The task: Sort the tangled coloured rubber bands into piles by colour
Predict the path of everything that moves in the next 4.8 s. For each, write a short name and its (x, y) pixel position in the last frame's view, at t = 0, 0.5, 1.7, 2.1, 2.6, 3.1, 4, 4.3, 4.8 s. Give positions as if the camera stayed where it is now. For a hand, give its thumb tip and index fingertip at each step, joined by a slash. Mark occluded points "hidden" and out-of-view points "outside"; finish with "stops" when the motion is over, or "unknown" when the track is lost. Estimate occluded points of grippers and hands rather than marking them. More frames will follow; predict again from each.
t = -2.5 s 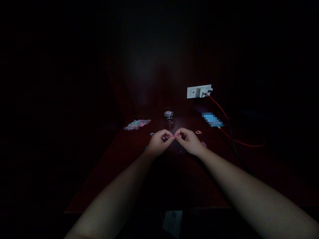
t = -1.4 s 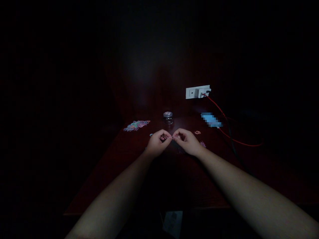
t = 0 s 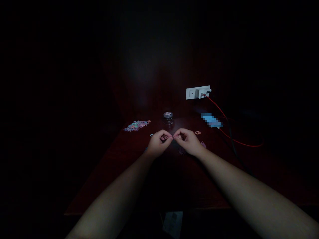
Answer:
pink rubber band: (172, 137) (173, 137) (164, 134) (169, 137) (170, 138) (172, 137) stops
green rubber band: hidden hidden (167, 135) (172, 137) (172, 137) hidden hidden hidden (175, 137)
left hand: (172, 138)/(171, 138) (172, 138)/(172, 139) (163, 136)/(163, 137) (168, 138)/(168, 140) (168, 138)/(168, 139) (173, 139)/(172, 136) (173, 139)/(172, 140) stops

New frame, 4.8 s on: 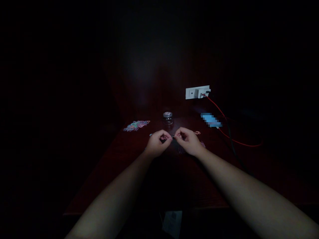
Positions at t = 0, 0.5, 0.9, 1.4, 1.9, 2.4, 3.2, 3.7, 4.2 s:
pink rubber band: (172, 137) (173, 134) (172, 136) (172, 136) (170, 135) (172, 136) (172, 137) (170, 136) (160, 129)
green rubber band: (174, 137) (176, 134) (174, 136) (174, 135) (172, 134) hidden hidden (172, 136) (163, 129)
left hand: (171, 138)/(170, 139) (169, 138)/(169, 138) (173, 141)/(172, 133) (171, 138)/(171, 136) (170, 137)/(170, 137) (172, 138)/(172, 137) (171, 138)/(171, 138) (169, 136)/(169, 136) (160, 131)/(161, 133)

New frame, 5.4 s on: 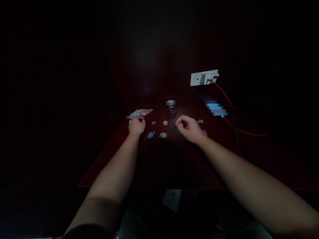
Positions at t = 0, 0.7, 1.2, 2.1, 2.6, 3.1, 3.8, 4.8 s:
pink rubber band: hidden hidden (162, 117) (179, 132) (180, 132) (179, 128) stops
left hand: (145, 121)/(145, 120) (143, 121)/(141, 119) (160, 117)/(158, 117) (178, 134)/(179, 133) (180, 135)/(179, 133) (179, 131)/(178, 127) (180, 132)/(180, 128) (180, 129)/(180, 130)
right hand: (176, 126)/(177, 126) (177, 124)/(177, 126) (181, 120)/(181, 120) (200, 113)/(197, 112) (202, 114)/(198, 113) (182, 128)/(183, 129) (183, 126)/(184, 129) (184, 125)/(186, 129)

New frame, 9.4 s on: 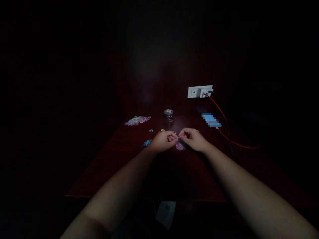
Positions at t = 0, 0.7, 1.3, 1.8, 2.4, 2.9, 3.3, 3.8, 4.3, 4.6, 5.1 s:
left hand: (178, 141)/(178, 140) (178, 141)/(178, 139) (178, 141)/(178, 140) (177, 142)/(177, 142) (177, 143)/(177, 143) (176, 140)/(176, 141) (178, 143)/(178, 144) (174, 139)/(175, 142) (173, 145)/(176, 143) (174, 147)/(177, 143) (175, 149)/(176, 147)
right hand: (179, 137)/(180, 138) (181, 138)/(181, 138) (179, 139)/(180, 139) (180, 137)/(180, 138) (181, 135)/(181, 137) (182, 136)/(181, 137) (182, 138)/(181, 138) (181, 142)/(178, 143) (186, 134)/(181, 134) (197, 121)/(194, 122) (182, 131)/(184, 135)

